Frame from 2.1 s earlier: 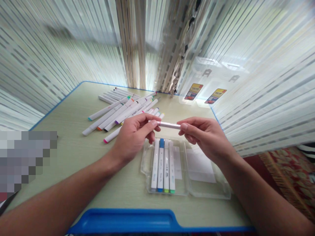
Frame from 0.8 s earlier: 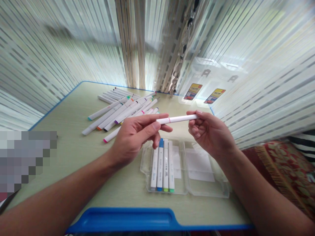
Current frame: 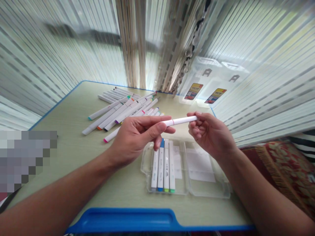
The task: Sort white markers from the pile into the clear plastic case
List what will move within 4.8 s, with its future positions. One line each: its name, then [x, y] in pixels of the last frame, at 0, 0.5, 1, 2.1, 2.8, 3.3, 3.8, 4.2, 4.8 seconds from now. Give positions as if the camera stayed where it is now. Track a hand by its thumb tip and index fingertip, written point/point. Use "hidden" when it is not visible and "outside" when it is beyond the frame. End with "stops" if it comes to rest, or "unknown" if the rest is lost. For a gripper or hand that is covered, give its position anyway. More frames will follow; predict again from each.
white marker with pink end: [181, 121] [175, 122] [175, 133] [171, 129] [170, 124] [173, 120] [178, 120] [178, 120] [174, 123]
left hand: [168, 126]/[173, 118] [164, 125]/[166, 123] [170, 132]/[168, 132] [162, 124]/[162, 125] [154, 118]/[156, 119] [154, 116]/[160, 117] [161, 122]/[168, 115] [161, 123]/[167, 117] [165, 125]/[163, 123]
right hand: [195, 114]/[189, 114] [189, 117]/[186, 119] [173, 134]/[174, 132] [174, 132]/[172, 131] [184, 129]/[177, 121] [192, 119]/[182, 117] [194, 116]/[186, 115] [195, 116]/[187, 116] [182, 124]/[180, 122]

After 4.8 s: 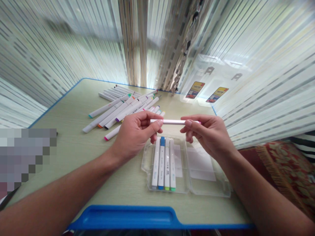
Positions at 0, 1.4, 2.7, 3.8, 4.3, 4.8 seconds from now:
white marker with pink end: [175, 122] [176, 130] [174, 119] [182, 120] [180, 120] [178, 121]
left hand: [166, 123]/[164, 121] [170, 132]/[168, 131] [154, 115]/[160, 117] [170, 125]/[174, 116] [167, 123]/[172, 118] [168, 125]/[168, 123]
right hand: [183, 123]/[181, 120] [173, 133]/[176, 133] [196, 117]/[183, 116] [196, 113]/[188, 113] [196, 113]/[189, 113] [195, 113]/[188, 116]

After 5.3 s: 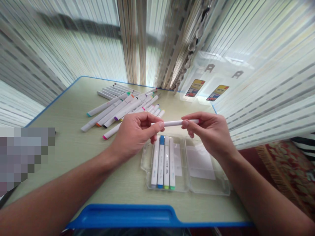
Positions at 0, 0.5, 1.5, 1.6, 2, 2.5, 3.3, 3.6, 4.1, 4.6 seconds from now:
white marker with pink end: [175, 123] [177, 132] [180, 132] [177, 131] [172, 125] [171, 123] [174, 117] [177, 116] [178, 117] [175, 118]
left hand: [168, 126]/[165, 125] [172, 134]/[170, 133] [168, 129]/[171, 130] [167, 128]/[171, 129] [159, 119]/[163, 121] [157, 117]/[159, 118] [155, 113]/[161, 116] [158, 113]/[166, 114] [162, 116]/[167, 113] [163, 118]/[165, 118]
right hand: [181, 124]/[182, 120] [172, 135]/[176, 135] [172, 134]/[175, 136] [173, 132]/[174, 135] [176, 129]/[173, 128] [182, 125]/[175, 121] [196, 114]/[184, 113] [198, 111]/[188, 111] [195, 111]/[187, 113] [191, 114]/[184, 115]

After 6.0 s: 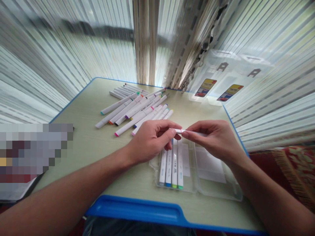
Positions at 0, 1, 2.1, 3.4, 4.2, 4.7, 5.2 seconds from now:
white marker with pink end: [190, 133] [185, 124] [180, 115] [182, 118] [183, 130] [182, 129] [173, 119]
left hand: [179, 133]/[183, 133] [170, 119]/[175, 119] [162, 110]/[166, 112] [172, 118]/[171, 117] [181, 131]/[177, 130] [179, 129]/[175, 129] [165, 109]/[164, 110]
right hand: [181, 136]/[183, 136] [191, 123]/[185, 124] [201, 117]/[193, 113] [197, 117]/[192, 115] [183, 134]/[187, 132] [183, 132]/[184, 132] [185, 131]/[175, 124]

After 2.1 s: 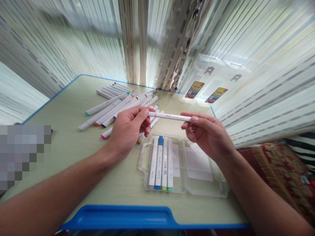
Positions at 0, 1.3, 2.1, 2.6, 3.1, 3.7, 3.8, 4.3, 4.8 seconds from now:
white marker with pink end: [170, 116] [172, 120] [173, 131] [172, 130] [163, 121] [166, 122] [166, 123] [168, 128] [165, 125]
left hand: [151, 111]/[156, 113] [162, 119]/[161, 118] [170, 133]/[167, 131] [168, 131]/[165, 130] [155, 110]/[154, 112] [165, 116]/[162, 110] [165, 119]/[162, 112] [168, 127]/[166, 117] [166, 122]/[161, 115]
right hand: [190, 119]/[182, 115] [186, 118]/[182, 116] [172, 135]/[177, 133] [173, 133]/[174, 133] [175, 132]/[166, 125] [171, 136]/[166, 133] [171, 136]/[166, 135] [169, 138]/[168, 136] [170, 139]/[167, 136]

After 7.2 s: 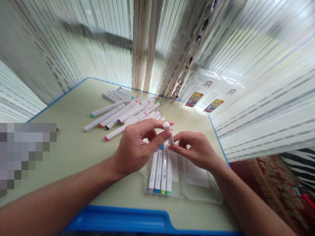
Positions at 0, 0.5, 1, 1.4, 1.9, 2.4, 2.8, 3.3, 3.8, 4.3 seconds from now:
white marker with pink end: [170, 136] [176, 143] [177, 149] [178, 149] [172, 139] [183, 126] [181, 144] [179, 156] [191, 131] [179, 158]
left hand: [171, 135]/[172, 128] [176, 150]/[180, 141] [177, 154]/[184, 145] [176, 154]/[183, 145] [174, 146]/[177, 137] [168, 131]/[165, 130] [171, 146]/[172, 144] [170, 149]/[175, 149] [171, 136]/[168, 135] [175, 140]/[173, 126]
right hand: [169, 149]/[169, 146] [170, 146]/[169, 144] [170, 146]/[169, 144] [171, 146]/[168, 143] [171, 146]/[169, 142] [193, 127]/[192, 126] [190, 150]/[191, 147] [191, 158]/[188, 157] [203, 132]/[203, 133] [176, 157]/[169, 135]

